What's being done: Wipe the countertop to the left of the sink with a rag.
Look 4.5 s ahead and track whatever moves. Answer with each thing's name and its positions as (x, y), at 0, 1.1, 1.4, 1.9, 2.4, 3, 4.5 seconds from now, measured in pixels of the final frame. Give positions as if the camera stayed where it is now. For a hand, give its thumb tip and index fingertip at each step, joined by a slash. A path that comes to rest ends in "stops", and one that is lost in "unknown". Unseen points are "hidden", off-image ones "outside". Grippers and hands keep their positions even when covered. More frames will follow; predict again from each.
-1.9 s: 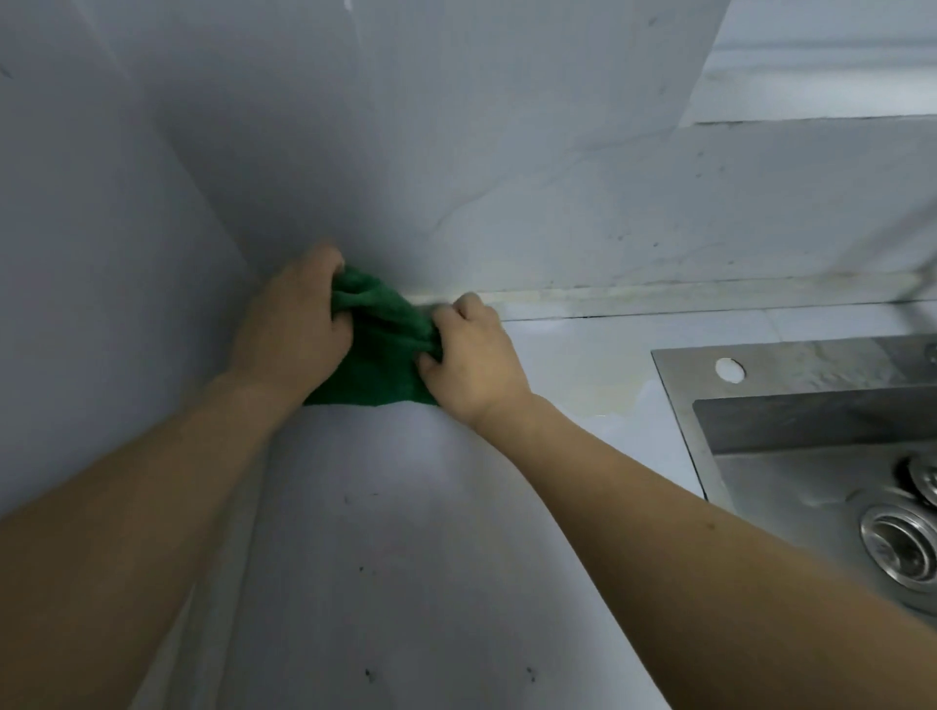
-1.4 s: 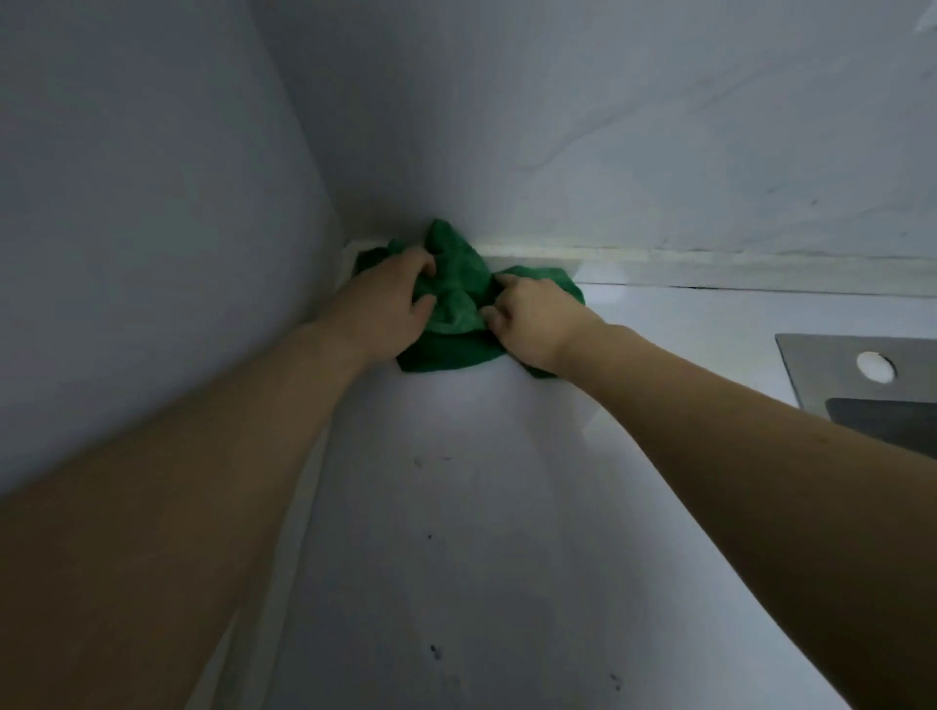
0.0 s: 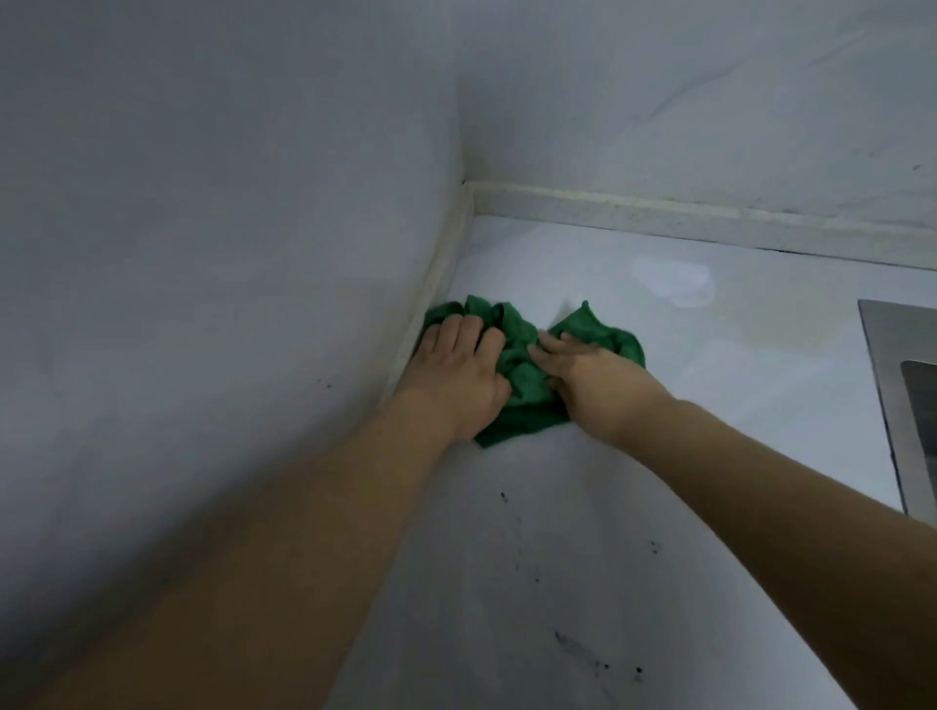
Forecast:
green rag: (520, 369) (530, 355) (518, 425) (539, 328) (520, 419) (473, 650) outside
left hand: (496, 371)/(490, 343) (507, 355)/(514, 309) (503, 425)/(505, 369) (520, 314)/(536, 278) (494, 408)/(514, 361) (449, 645)/(468, 566) outside/(502, 647)
right hand: (550, 374)/(522, 336) (546, 378)/(535, 326) (534, 450)/(527, 387) (574, 343)/(575, 348) (556, 439)/(554, 424) outside/(515, 643) outside

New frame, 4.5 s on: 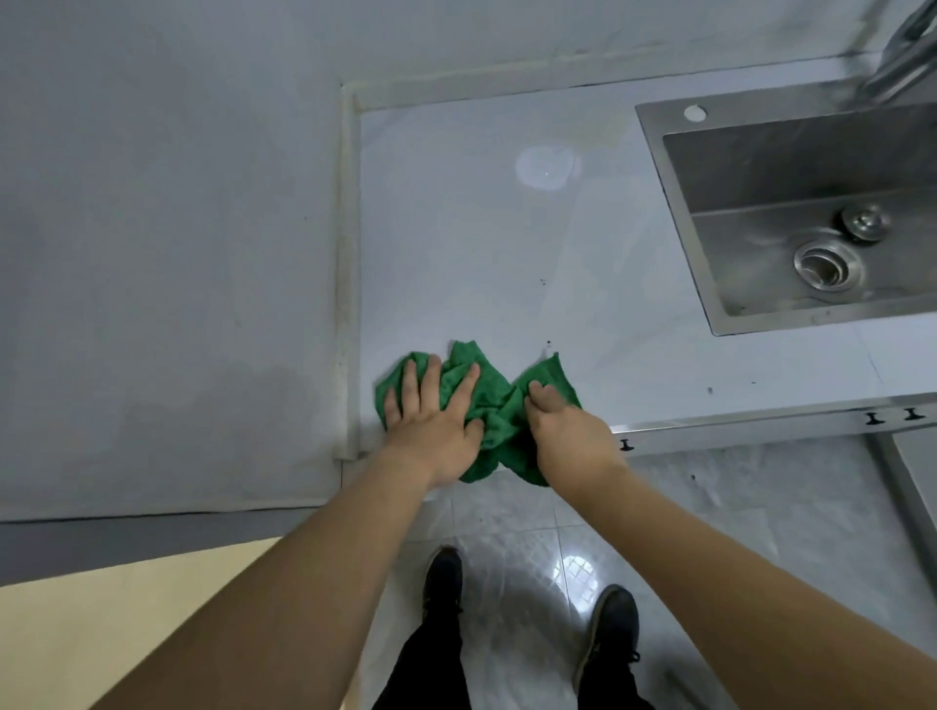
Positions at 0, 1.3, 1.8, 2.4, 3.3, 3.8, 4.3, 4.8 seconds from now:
green rag: (490, 411) (476, 298) (483, 271) (593, 299) (610, 317) (430, 380) (490, 377) (433, 385)
left hand: (477, 414)/(470, 360) (476, 275)/(454, 256) (505, 266)/(505, 233) (630, 308)/(641, 269) (650, 323)/(657, 283) (456, 388)/(436, 353) (538, 373)/(490, 341) (471, 387)/(447, 360)
right hand: (540, 428)/(524, 382) (646, 281)/(648, 235) (680, 300)/(684, 245) (730, 335)/(708, 310) (740, 332)/(712, 306) (647, 435)/(648, 431) (647, 438)/(625, 441) (659, 446)/(635, 443)

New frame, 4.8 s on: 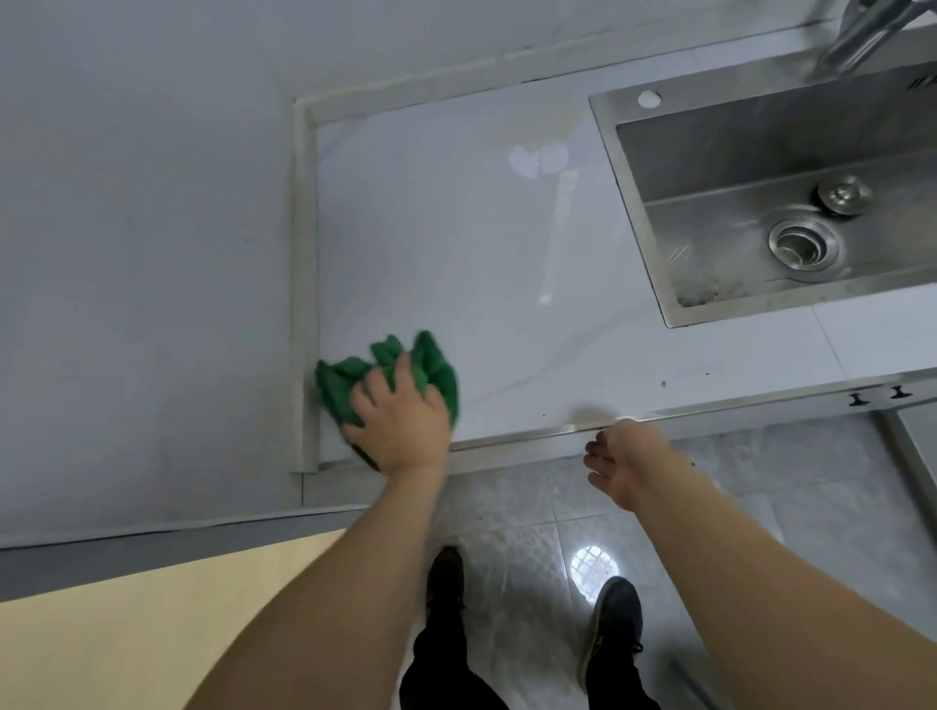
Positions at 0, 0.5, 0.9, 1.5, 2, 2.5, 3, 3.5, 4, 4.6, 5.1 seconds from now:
green rag: (389, 392) (535, 396) (553, 353) (617, 347) (727, 352) (514, 356) (627, 385) (511, 392) (513, 402) (514, 359) (499, 355)
left hand: (426, 393)/(404, 367) (568, 413)/(560, 379) (580, 367)/(569, 343) (641, 360)/(633, 326) (737, 383)/(749, 360) (504, 331)/(505, 320) (646, 415)/(645, 381) (542, 413)/(527, 376) (546, 437)/(546, 398) (526, 378)/(520, 339) (517, 366)/(510, 341)
right hand: (614, 442)/(593, 438) (669, 441)/(644, 438) (729, 442)/(700, 440) (773, 431)/(742, 426) (820, 430)/(798, 415) (748, 342)/(754, 301) (709, 298)/(701, 271) (594, 300)/(585, 261) (564, 302)/(560, 276) (644, 307)/(638, 279) (658, 291)/(653, 276)

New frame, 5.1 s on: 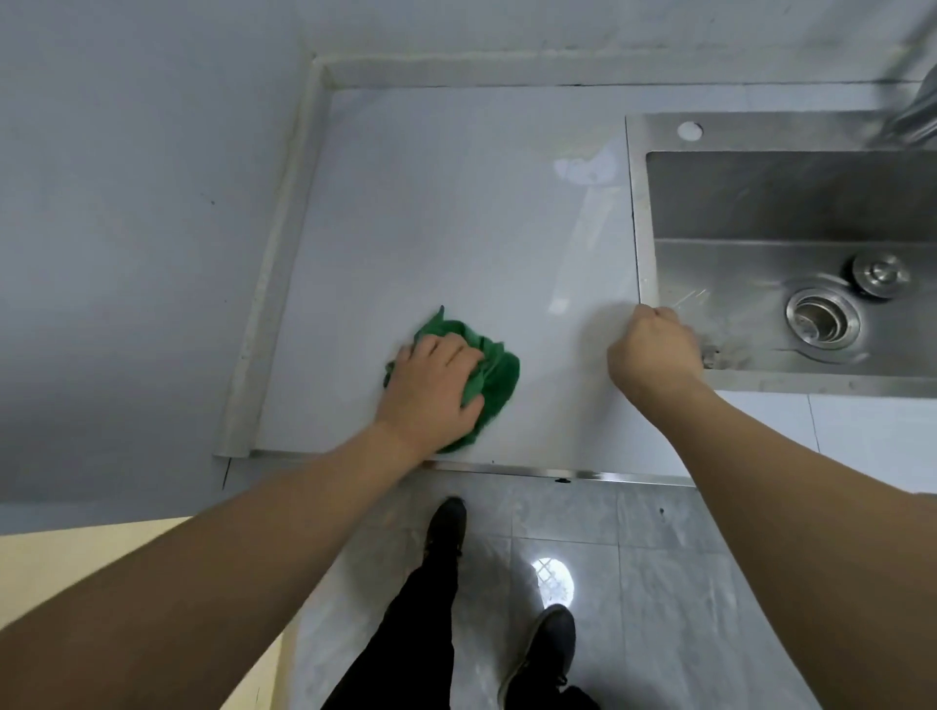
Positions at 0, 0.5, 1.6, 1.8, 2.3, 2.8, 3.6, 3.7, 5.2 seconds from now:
green rag: (461, 378) (456, 407) (429, 434) (477, 463) (377, 442) (399, 404) (494, 436) (496, 443) (468, 428)
left hand: (476, 395)/(477, 365) (485, 411)/(473, 368) (472, 428)/(469, 425) (516, 482)/(513, 463) (416, 436)/(409, 432) (399, 375)/(388, 339) (521, 487)/(503, 408) (503, 487)/(500, 428) (526, 423)/(488, 408)
right hand: (644, 347)/(645, 327) (640, 382)/(641, 357) (579, 493)/(585, 419) (576, 485)/(583, 417) (584, 494)/(587, 419) (569, 498)/(586, 420) (611, 490)/(603, 416) (610, 487)/(602, 413) (628, 455)/(629, 385)

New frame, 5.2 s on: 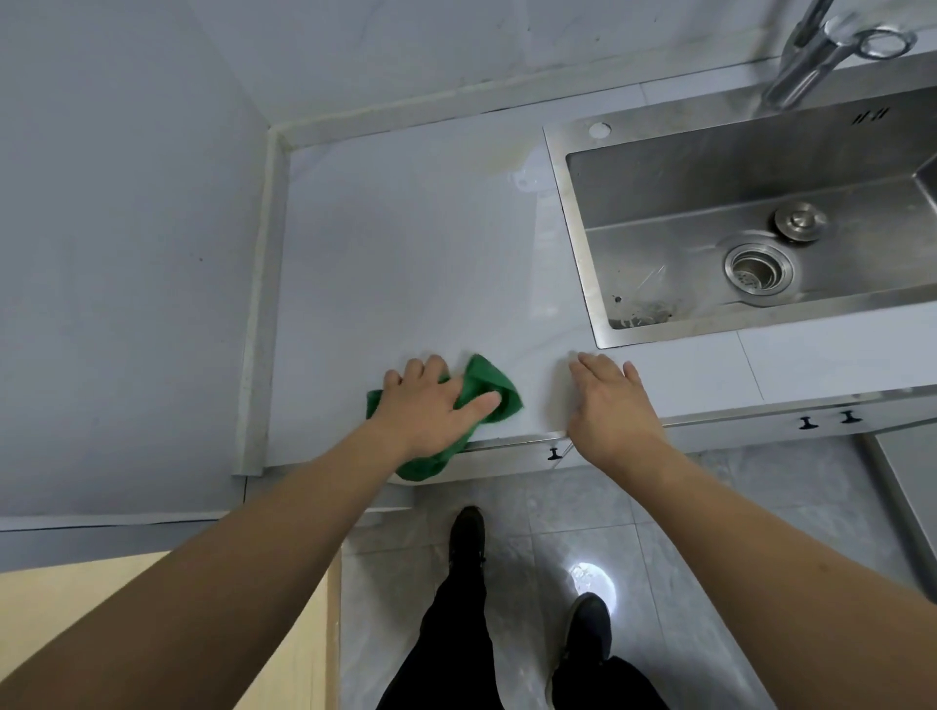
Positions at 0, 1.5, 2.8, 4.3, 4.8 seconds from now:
green rag: (447, 411) (466, 334) (476, 171) (483, 136) (503, 125)
left hand: (491, 394)/(464, 394) (495, 355)/(491, 324) (507, 182)/(494, 161) (508, 131)/(505, 118) (527, 121)/(532, 112)
right hand: (584, 406)/(576, 349) (532, 352)/(530, 355) (572, 194)/(563, 197) (575, 191)/(566, 207) (586, 190)/(575, 206)

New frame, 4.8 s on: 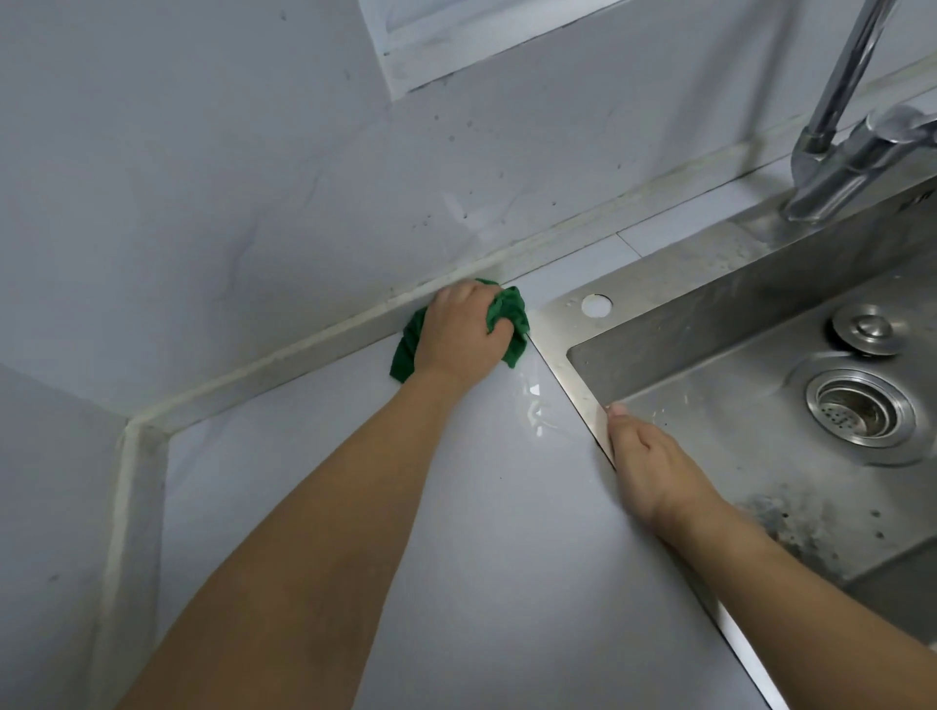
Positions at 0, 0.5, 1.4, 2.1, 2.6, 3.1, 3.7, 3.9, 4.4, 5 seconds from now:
green rag: (463, 328) (497, 354) (432, 459) (456, 442) (511, 508) (719, 428) (775, 600) (473, 587) outside (221, 551)
left hand: (495, 320)/(494, 300) (542, 341)/(517, 322) (384, 454)/(390, 416) (422, 443)/(405, 428) (523, 546)/(458, 468) (690, 457)/(680, 364) (745, 614)/(717, 574) (487, 625)/(471, 581) outside (256, 572)/(223, 523)
right hand: (621, 404)/(601, 412) (632, 391)/(578, 430) (457, 434)/(431, 400) (486, 422)/(465, 402) (615, 528)/(574, 496) (769, 424)/(743, 415) (889, 466)/(796, 406) (824, 494)/(721, 426) (646, 619)/(560, 547) (452, 638)/(435, 526)

